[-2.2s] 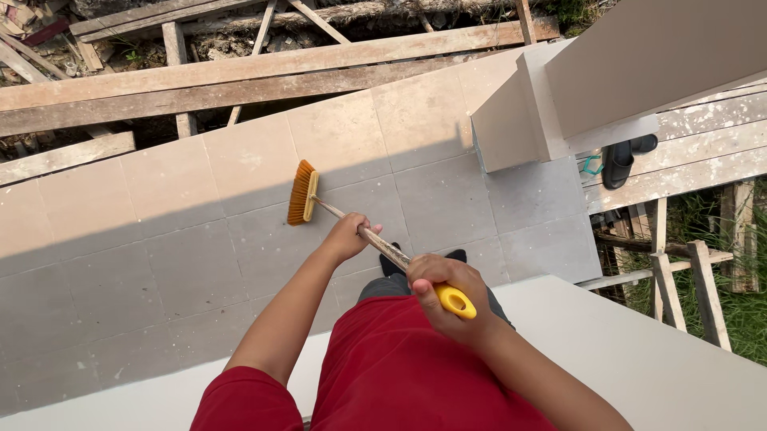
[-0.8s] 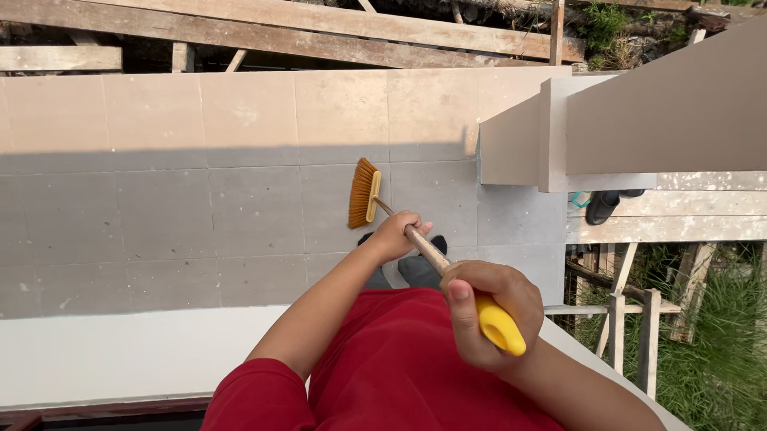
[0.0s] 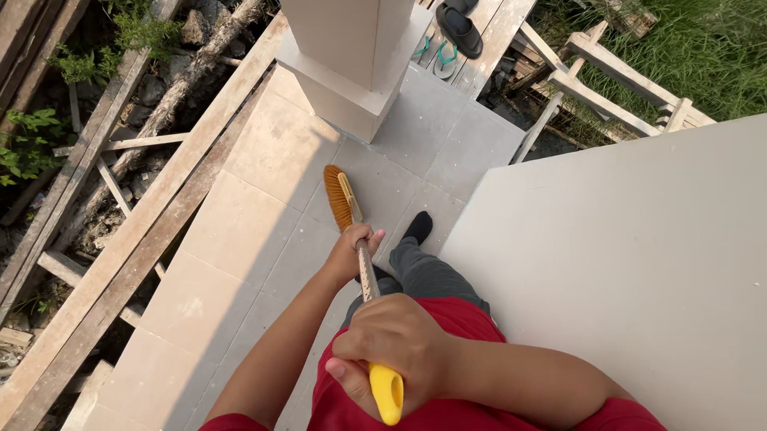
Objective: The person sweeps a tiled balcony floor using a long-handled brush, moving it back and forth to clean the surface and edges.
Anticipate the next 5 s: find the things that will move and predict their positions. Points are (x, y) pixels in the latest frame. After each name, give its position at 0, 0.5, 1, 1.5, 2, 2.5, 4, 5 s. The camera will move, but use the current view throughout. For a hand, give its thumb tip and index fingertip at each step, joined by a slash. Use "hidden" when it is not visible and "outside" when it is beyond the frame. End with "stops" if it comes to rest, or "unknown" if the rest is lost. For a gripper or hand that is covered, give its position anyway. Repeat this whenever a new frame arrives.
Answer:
long-handled broom with orange bristles and yellow grip: (363, 255) (514, 168) (497, 123) (518, 55) (504, 140) (484, 99) (573, 149) (614, 137)
left hand: (383, 236)/(366, 247) (509, 187)/(490, 182) (471, 140)/(461, 152) (505, 87)/(485, 89) (475, 187)/(471, 175) (477, 119)/(468, 108) (529, 193)/(512, 174) (575, 176)/(553, 163)
right hand: (345, 350)/(353, 350) (530, 249)/(546, 231) (562, 124)/(616, 123) (505, 90)/(540, 98) (603, 105)/(599, 133) (464, 142)/(483, 152) (636, 158)/(646, 192) (698, 177)/(694, 208)

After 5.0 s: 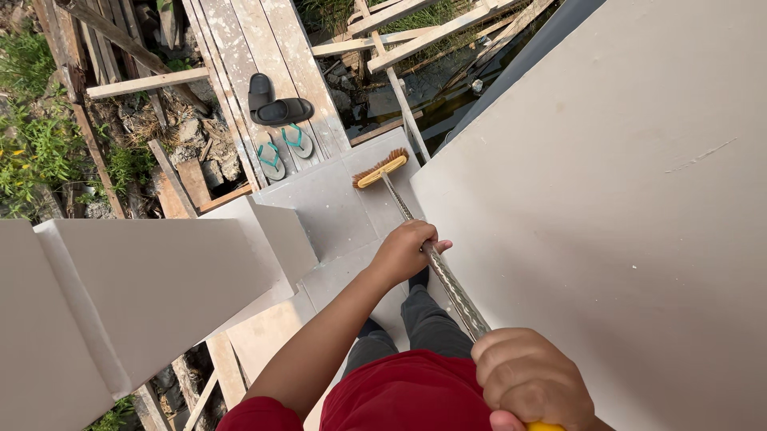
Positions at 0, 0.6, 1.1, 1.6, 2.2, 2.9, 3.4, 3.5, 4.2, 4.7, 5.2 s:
long-handled broom with orange bristles and yellow grip: (433, 255) (403, 232) (424, 295) (386, 264) (404, 236) (385, 203) (371, 253) (361, 253) (300, 226) (339, 296) (285, 263)
left hand: (450, 246)/(427, 248) (415, 219)/(400, 220) (457, 283)/(425, 287) (408, 243)/(389, 253) (432, 220)/(407, 227) (403, 185)/(386, 190) (399, 235)/(388, 249) (384, 241)/(376, 246) (330, 180)/(316, 197) (367, 265)/(355, 260) (318, 218)/(307, 225)
right hand: (491, 396)/(517, 407) (422, 344)/(439, 350) (666, 425)/(653, 377) (385, 389)/(416, 387) (393, 380)/(429, 381) (392, 299)/(417, 299) (416, 181)/(439, 176) (372, 213)/(391, 206) (298, 337)/(318, 316) (318, 303)/(344, 280) (283, 427)/(299, 401)

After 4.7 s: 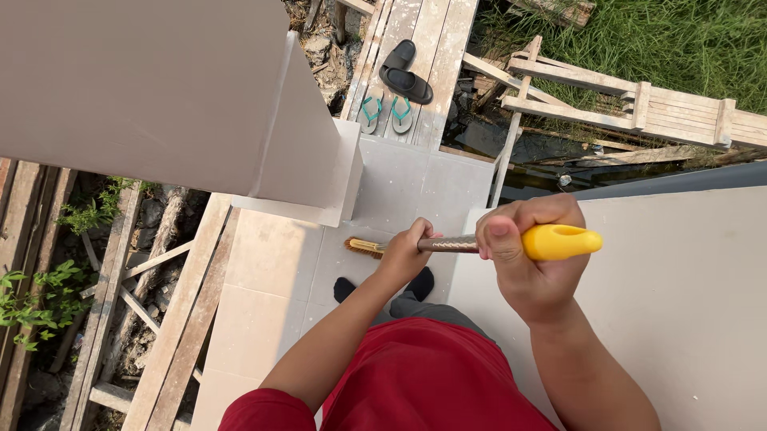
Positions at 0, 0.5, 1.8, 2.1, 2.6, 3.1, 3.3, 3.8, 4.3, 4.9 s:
long-handled broom with orange bristles and yellow grip: (430, 244) (401, 190) (442, 113) (418, 104) (409, 79) (356, 12) outside (385, 25) outside (399, 27)
left hand: (436, 243)/(430, 232) (424, 179)/(412, 178) (454, 62)/(439, 28) (404, 27)/(397, 46) (465, 21)/(436, 42) outside outside outside outside outside
right hand: (498, 226)/(520, 226) (362, 301)/(393, 290) (438, 149)/(440, 140) (421, 138)/(423, 130) (407, 119)/(400, 115) (337, 53)/(338, 49) (342, 44)/(346, 39) (391, 82)/(388, 80) (327, 44)/(327, 38) (402, 85)/(398, 80)

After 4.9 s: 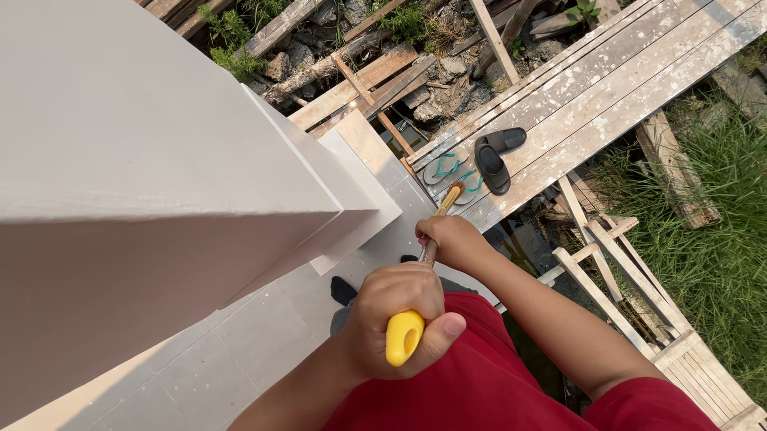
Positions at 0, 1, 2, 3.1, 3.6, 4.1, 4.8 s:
long-handled broom with orange bristles and yellow grip: (429, 250) (421, 245) (403, 204) (446, 280) (395, 314) (342, 422) (399, 363)
left hand: (450, 319)/(417, 322) (449, 300)/(415, 305) (478, 297)/(430, 295) (425, 320)/(398, 321) outside outside outside
right hand: (426, 251)/(426, 243) (414, 247)/(413, 239) (387, 197)/(389, 191) (447, 281)/(444, 261) (395, 275)/(393, 268) (354, 360)/(360, 346) (419, 314)/(425, 310)

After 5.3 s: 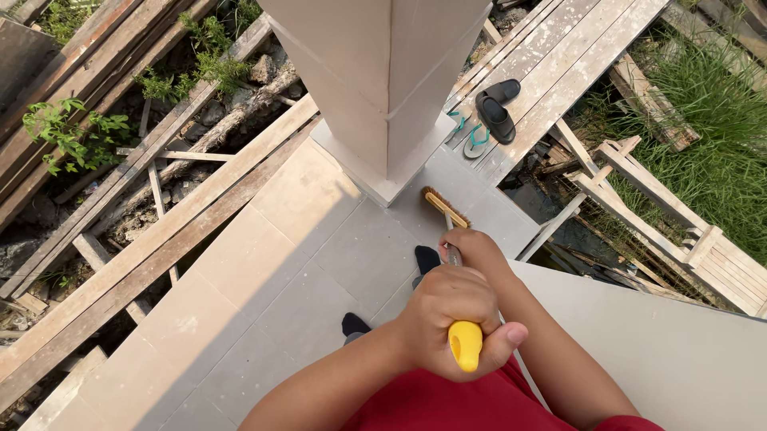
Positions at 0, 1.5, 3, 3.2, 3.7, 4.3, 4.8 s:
long-handled broom with orange bristles and yellow grip: (454, 254) (411, 315) (174, 404) (215, 370) (121, 299) (179, 288) (88, 326)
left hand: (517, 328)/(476, 338) outside outside outside outside (123, 341)/(104, 375) outside/(14, 426)
right hand: (450, 258)/(448, 251) (414, 291)/(410, 280) (237, 346)/(242, 343) (260, 324)/(266, 322) (165, 267)/(173, 256) (223, 270)/(229, 266) (135, 285)/(159, 275)

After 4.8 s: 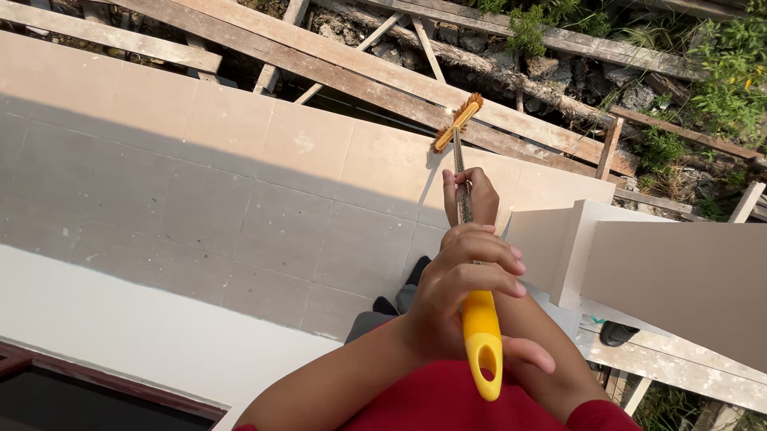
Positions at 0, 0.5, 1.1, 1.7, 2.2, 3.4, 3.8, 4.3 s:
long-handled broom with orange bristles and yellow grip: (464, 200) (308, 332) (325, 332) (449, 240) (443, 265) (414, 251) (414, 240) (532, 159)
left hand: (556, 365)/(505, 297) (366, 338)/(353, 334) (351, 325)/(342, 312) (471, 212)/(462, 218) (452, 247)/(442, 253) (451, 241)/(458, 239) (458, 235)/(470, 235) (550, 190)/(533, 173)
right hand: (446, 169)/(460, 182) (354, 332)/(349, 274) (343, 350)/(352, 337) (418, 361)/(416, 350) (531, 253)/(545, 234) (418, 277)/(410, 235) (446, 253)/(462, 217) (516, 171)/(517, 162)

